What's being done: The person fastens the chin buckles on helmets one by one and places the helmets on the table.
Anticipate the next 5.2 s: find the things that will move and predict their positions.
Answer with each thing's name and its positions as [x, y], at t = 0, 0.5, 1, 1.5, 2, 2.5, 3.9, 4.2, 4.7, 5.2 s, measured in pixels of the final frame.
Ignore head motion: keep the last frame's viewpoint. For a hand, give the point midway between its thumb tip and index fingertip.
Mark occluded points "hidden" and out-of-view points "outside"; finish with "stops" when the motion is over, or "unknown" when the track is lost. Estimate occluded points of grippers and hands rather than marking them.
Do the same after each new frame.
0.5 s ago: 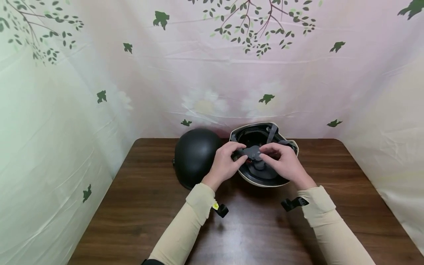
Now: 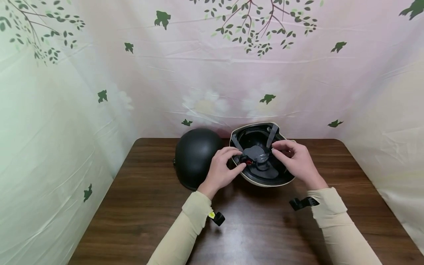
left hand: [247, 160] [244, 164] [243, 163] [243, 165] [244, 167] [247, 170] [252, 171] [253, 167] [278, 148] [293, 147]
right hand: [277, 149] [292, 143] [297, 144] [303, 142] [308, 141] [308, 143] [295, 146] stops

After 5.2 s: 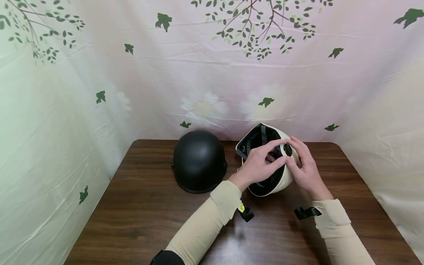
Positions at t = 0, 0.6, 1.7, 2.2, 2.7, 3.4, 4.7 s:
left hand: [291, 150] [289, 149] [275, 145] [273, 145] [264, 144] [254, 142] [247, 150]

